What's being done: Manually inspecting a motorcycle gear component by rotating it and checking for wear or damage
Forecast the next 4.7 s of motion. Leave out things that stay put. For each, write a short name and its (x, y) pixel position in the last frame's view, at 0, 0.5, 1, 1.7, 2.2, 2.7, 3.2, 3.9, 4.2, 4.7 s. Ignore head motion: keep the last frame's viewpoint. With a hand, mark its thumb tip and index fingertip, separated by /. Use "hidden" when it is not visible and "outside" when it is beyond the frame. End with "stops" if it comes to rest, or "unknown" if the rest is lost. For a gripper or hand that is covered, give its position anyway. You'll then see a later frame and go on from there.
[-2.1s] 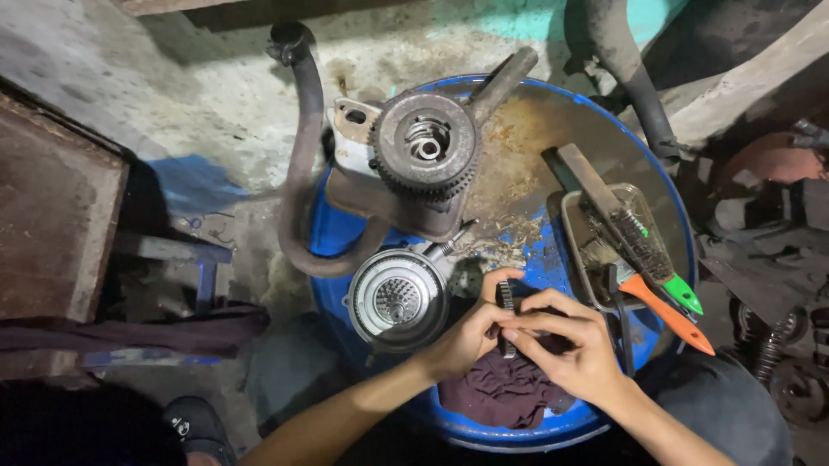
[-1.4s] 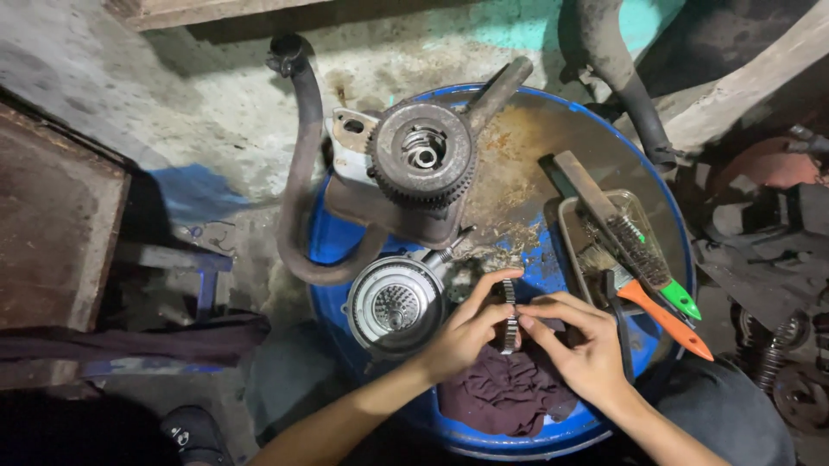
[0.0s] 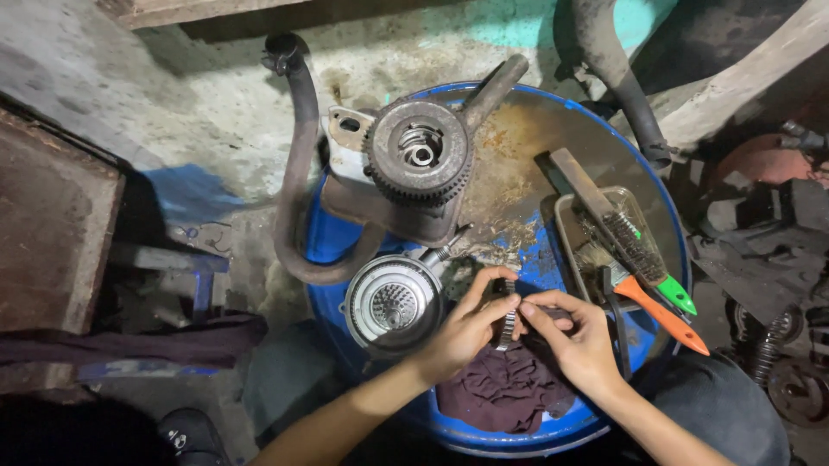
dark folded sandpaper strip: (547, 312) (539, 321) (542, 325) (534, 315) (535, 319) (535, 323) (534, 323) (538, 315) (530, 311) hidden
left hand: (513, 295)/(520, 281) (503, 306)/(514, 279) (512, 307)/(509, 282) (494, 299)/(515, 266) (505, 310)/(516, 263) (509, 306)/(513, 265) (505, 314)/(507, 255) (504, 312)/(509, 253) (505, 305)/(512, 257) (505, 311)/(512, 261)
right hand: (524, 308)/(515, 311) (511, 317)/(509, 306) (516, 319)/(511, 307) (522, 316)/(519, 303) (513, 327)/(511, 310) (513, 317)/(515, 315) (510, 323)/(513, 316) (529, 316)/(526, 307) (526, 315)/(520, 300) (518, 317)/(516, 314)

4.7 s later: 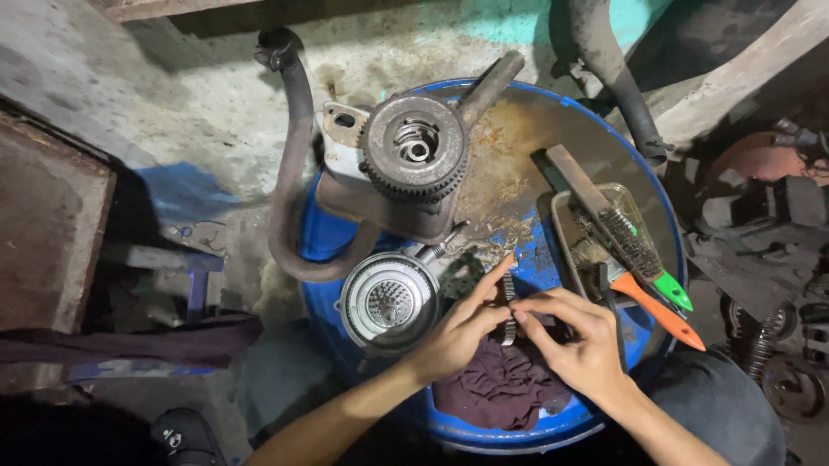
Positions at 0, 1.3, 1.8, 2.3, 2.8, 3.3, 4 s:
dark folded sandpaper strip: hidden (543, 321) (535, 307) (538, 302) (524, 310) (537, 321) (538, 315)
left hand: (504, 307)/(511, 257) (522, 314)/(510, 291) (502, 318)/(516, 275) (515, 313)/(516, 252) (507, 311)/(520, 268) (511, 308)/(524, 275) (510, 309)/(519, 298)
right hand: (516, 313)/(514, 309) (524, 317)/(529, 328) (539, 307)/(539, 302) (547, 305)/(537, 298) (528, 314)/(522, 302) (517, 317)/(517, 310) (520, 319)/(516, 316)

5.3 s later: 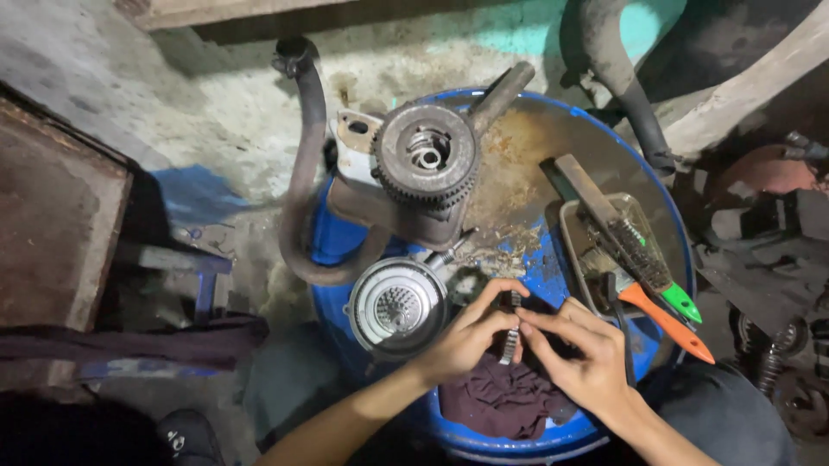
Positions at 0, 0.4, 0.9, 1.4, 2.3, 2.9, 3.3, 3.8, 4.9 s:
small toothed metal gear: (512, 326) (498, 327) (502, 330) (503, 330) (502, 328) (517, 332) (519, 338) (525, 345) (522, 345)
dark folded sandpaper strip: hidden (529, 332) (543, 328) (543, 324) (550, 336) hidden hidden hidden hidden
left hand: (515, 318)/(530, 300) (504, 309)/(512, 301) (520, 320)/(514, 305) (518, 310)/(517, 306) (516, 316)/(517, 306) (523, 326)/(539, 305) (522, 379)/(535, 300) (536, 371)/(540, 306) (541, 379)/(532, 305)
right hand: (525, 328)/(521, 310) (517, 336)/(523, 321) (521, 331)/(516, 327) (530, 328)/(525, 321) (523, 333)/(520, 321) (522, 334)/(520, 321) (528, 328)/(545, 323) (528, 328)/(546, 367) (534, 319)/(546, 360)

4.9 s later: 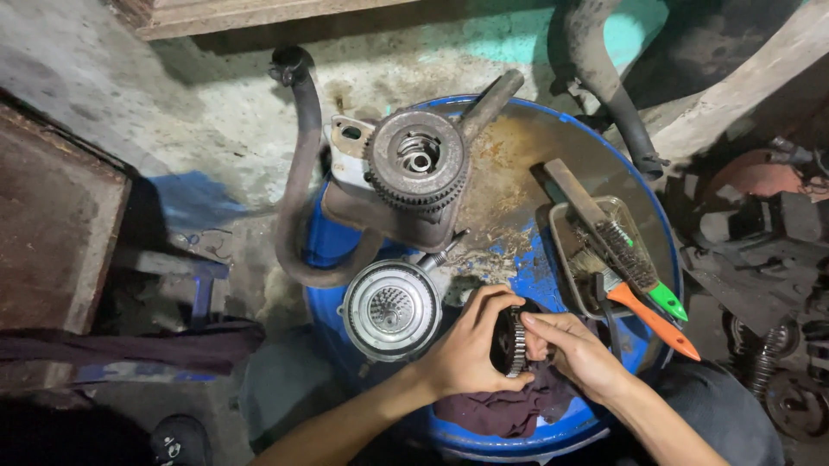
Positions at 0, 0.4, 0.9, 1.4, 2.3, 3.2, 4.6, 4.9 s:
left hand: (530, 375)/(521, 302) (530, 380)/(529, 310) (526, 382)/(532, 315) (531, 383)/(529, 311) (532, 390)/(532, 307) (534, 381)/(526, 303) stops
right hand: (524, 317)/(536, 357) (521, 325)/(566, 355) (519, 333)/(555, 363) (522, 323)/(552, 354) (517, 328)/(552, 362) (522, 322)/(548, 357) (519, 325)/(524, 344) (520, 320)/(547, 352)

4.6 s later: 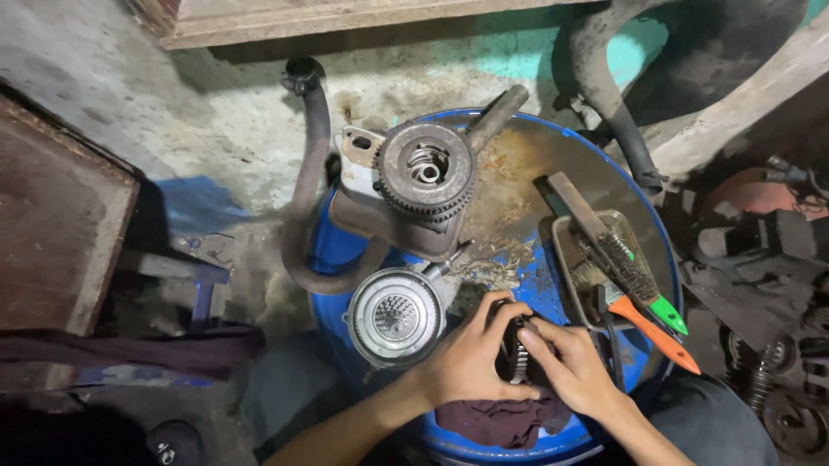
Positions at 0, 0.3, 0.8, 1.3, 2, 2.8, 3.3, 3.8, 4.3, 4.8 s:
dark folded sandpaper strip: hidden hidden (539, 311) (516, 312) (505, 335) hidden hidden hidden hidden hidden
left hand: (536, 395)/(528, 313) (532, 396)/(530, 317) (534, 378)/(525, 310) (522, 366)/(519, 304) (521, 356)/(519, 308) (504, 331)/(510, 318) (507, 327)/(509, 315) (509, 328)/(504, 322) (505, 315)/(507, 317) (504, 328)/(512, 320)
right hand: (523, 334)/(528, 353) (524, 330)/(551, 362) (552, 315)/(536, 333) (518, 314)/(517, 312) (514, 333)/(508, 332) (510, 347)/(524, 347) (524, 326)/(529, 356) (515, 329)/(523, 351) stops

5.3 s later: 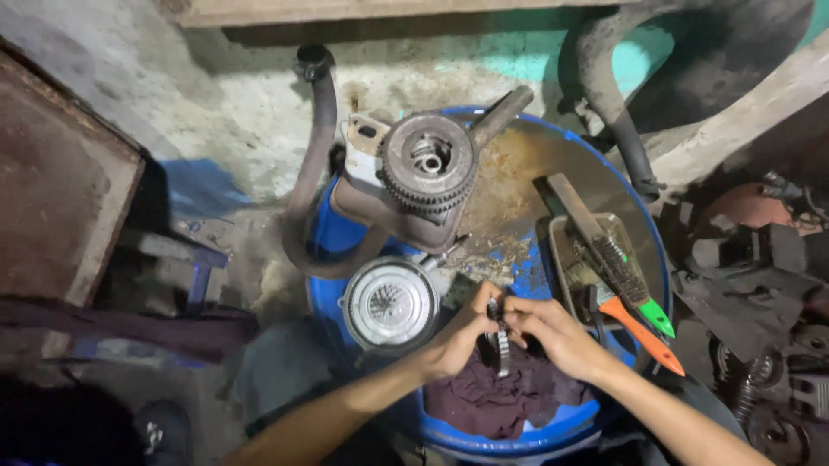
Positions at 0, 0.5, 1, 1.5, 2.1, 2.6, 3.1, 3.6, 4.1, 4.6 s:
small toothed metal gear: (499, 338) (499, 337) (500, 336) (503, 335) (498, 336) (502, 338) (502, 339) (502, 330) (506, 323) (506, 322)
left hand: (496, 323)/(500, 310) (495, 323)/(496, 317) (504, 318)/(495, 318) (501, 321)/(495, 315) (501, 320)/(491, 310) (500, 315)/(497, 313) (496, 320)/(496, 320) (508, 309)/(500, 310) (528, 363)/(509, 302) (527, 365)/(511, 300)
right hand: (507, 314)/(515, 342) (501, 321)/(526, 336) (506, 320)/(529, 336) (513, 317)/(532, 335) (508, 315)/(534, 334) (507, 319)/(530, 336) (508, 320)/(510, 339) (515, 310)/(514, 332) (521, 300)/(535, 320) (523, 312)/(532, 338)

